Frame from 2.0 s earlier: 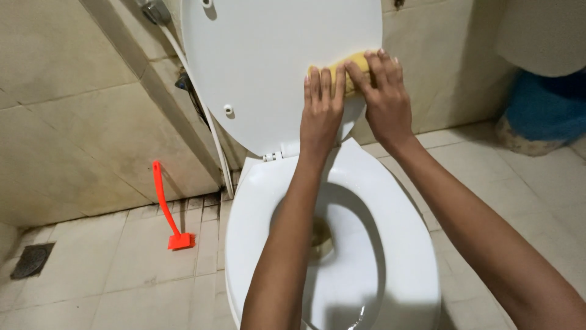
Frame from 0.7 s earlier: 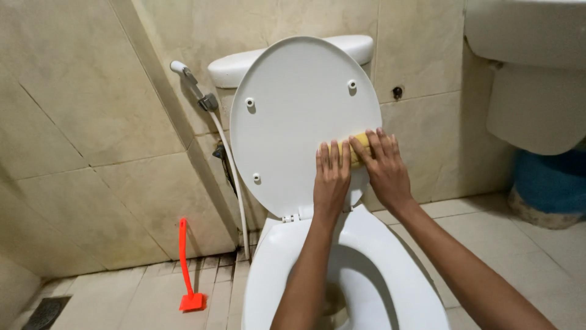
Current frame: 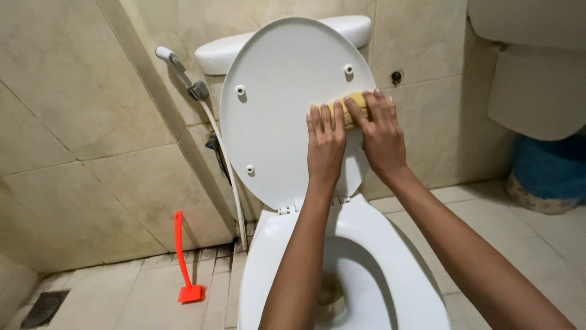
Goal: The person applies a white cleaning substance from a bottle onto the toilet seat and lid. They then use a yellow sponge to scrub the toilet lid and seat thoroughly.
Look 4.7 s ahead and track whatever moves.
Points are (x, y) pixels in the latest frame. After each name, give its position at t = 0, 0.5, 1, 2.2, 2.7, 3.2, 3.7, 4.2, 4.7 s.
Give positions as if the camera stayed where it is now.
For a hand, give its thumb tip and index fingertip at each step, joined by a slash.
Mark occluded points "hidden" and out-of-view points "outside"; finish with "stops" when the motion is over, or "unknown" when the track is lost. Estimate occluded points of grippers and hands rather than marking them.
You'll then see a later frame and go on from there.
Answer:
yellow sponge: (344, 112) (347, 137) (342, 110) (345, 147) (344, 86) (345, 143) (352, 99) (346, 151) (340, 183)
left hand: (331, 132)/(334, 101) (332, 155)/(335, 127) (326, 130)/(333, 98) (333, 163)/(335, 136) (322, 108)/(331, 74) (330, 157)/(336, 132) (328, 119)/(338, 90) (328, 166)/(336, 141) (325, 194)/(333, 171)
right hand: (368, 123)/(348, 98) (366, 144)/(347, 123) (369, 123)/(346, 96) (366, 153)/(348, 134) (373, 94)/(347, 67) (371, 151)/(352, 127) (375, 108)/(353, 83) (372, 159)/(351, 137) (359, 195)/(346, 170)

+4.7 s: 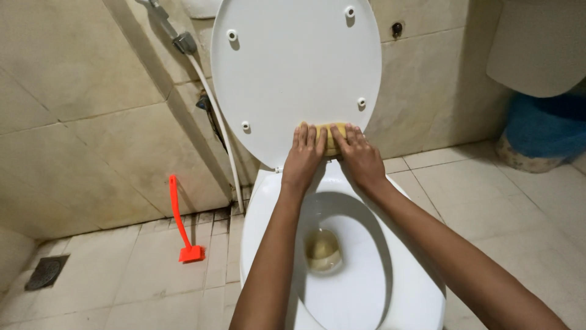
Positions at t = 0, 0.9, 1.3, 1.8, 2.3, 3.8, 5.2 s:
yellow sponge: (328, 138) (278, 150) (294, 148) (335, 140) (286, 147) (280, 146) (311, 139)
left hand: (313, 150)/(321, 126) (264, 162)/(271, 140) (281, 162)/(283, 137) (319, 156)/(322, 131) (268, 159)/(276, 134) (263, 161)/(269, 136) (296, 148)/(299, 125)
right hand: (347, 151)/(334, 125) (299, 156)/(278, 137) (313, 149)/(293, 133) (355, 146)/(334, 127) (306, 150)/(286, 130) (301, 150)/(281, 130) (330, 144)/(314, 122)

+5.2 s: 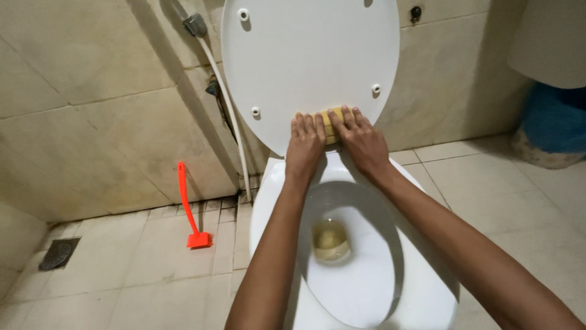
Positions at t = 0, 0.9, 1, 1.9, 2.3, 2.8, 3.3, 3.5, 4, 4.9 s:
yellow sponge: (326, 126) (329, 124) (340, 121) (295, 131) (322, 124) (333, 125) (300, 127) (307, 126) (348, 117) (292, 129)
left hand: (310, 136)/(314, 112) (312, 140)/(318, 110) (320, 139)/(327, 108) (275, 153)/(282, 116) (312, 139)/(312, 108) (316, 142)/(323, 110) (301, 142)/(292, 113) (307, 138)/(298, 108) (332, 136)/(339, 102) (283, 148)/(281, 114)
right hand: (346, 132)/(330, 109) (352, 133)/(333, 106) (361, 131)/(343, 106) (318, 144)/(299, 113) (342, 138)/(327, 106) (335, 142)/(339, 107) (308, 142)/(305, 110) (325, 140)/(313, 109) (365, 134)/(355, 100) (317, 142)/(298, 113)

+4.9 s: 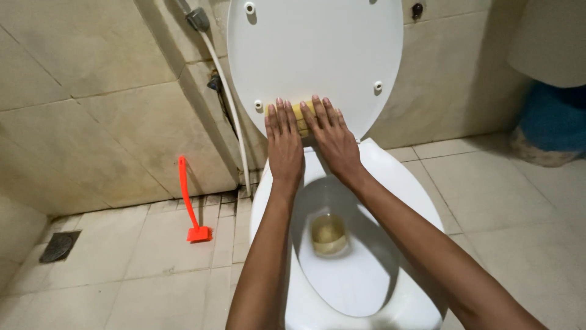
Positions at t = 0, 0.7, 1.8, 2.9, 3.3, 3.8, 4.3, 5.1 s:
yellow sponge: (299, 118) (347, 109) (353, 107) (327, 110) (350, 102) (291, 107) (330, 99) (303, 89)
left hand: (289, 138)/(287, 104) (332, 127)/(337, 92) (338, 127)/(340, 91) (310, 132)/(313, 95) (329, 126)/(337, 85) (275, 126)/(278, 90) (305, 123)/(315, 81) (286, 113)/(289, 69)
right hand: (323, 132)/(305, 103) (371, 124)/(356, 89) (379, 120)/(361, 88) (350, 123)/(334, 90) (378, 117)/(358, 82) (317, 122)/(298, 87) (356, 113)/(338, 80) (334, 108)/(313, 70)

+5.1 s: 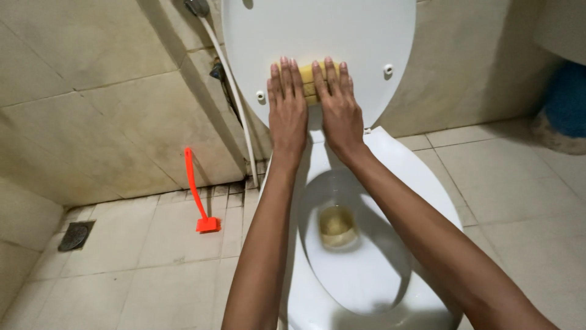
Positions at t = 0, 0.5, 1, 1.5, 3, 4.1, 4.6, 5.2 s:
yellow sponge: (308, 83) (314, 80) (348, 71) (298, 76) (318, 69) (291, 70) (349, 63) (294, 72)
left hand: (290, 109)/(293, 63) (298, 106)/(296, 62) (328, 96)/(331, 49) (282, 102)/(281, 58) (301, 96)/(301, 50) (279, 98)/(274, 51) (329, 88)/(333, 40) (273, 103)/(274, 53)
right hand: (340, 103)/(317, 63) (346, 97)/(324, 58) (383, 91)/(360, 48) (335, 97)/(306, 55) (355, 88)/(327, 49) (330, 93)/(300, 50) (379, 78)/(359, 40) (333, 91)/(299, 50)

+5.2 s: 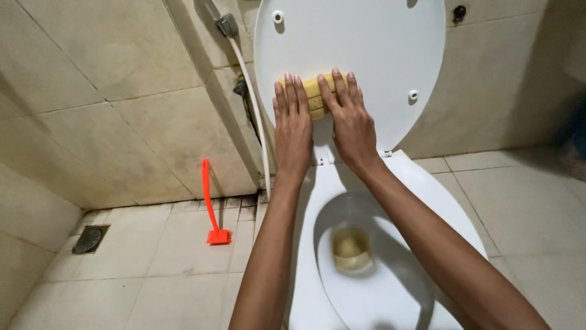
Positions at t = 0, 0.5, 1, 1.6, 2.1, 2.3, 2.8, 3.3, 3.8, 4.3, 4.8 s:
yellow sponge: (314, 97) (377, 86) (381, 76) (322, 81) (361, 78) (369, 75) (321, 72) (346, 58) (371, 53) (319, 58) (354, 50)
left hand: (291, 125)/(296, 78) (347, 111)/(357, 66) (355, 104)/(365, 58) (293, 110)/(305, 58) (334, 102)/(345, 55) (345, 103)/(353, 53) (301, 98)/(304, 49) (313, 83)/(326, 36) (342, 81)/(355, 28) (292, 86)/(303, 36) (329, 76)/(337, 26)
right hand: (352, 117)/(321, 77) (409, 106)/(387, 64) (410, 100)/(396, 52) (357, 100)/(332, 59) (391, 96)/(373, 55) (399, 95)/(383, 51) (360, 96)/(332, 46) (385, 81)/(357, 36) (404, 80)/(387, 29) (362, 80)/(331, 34) (393, 72)/(368, 26)

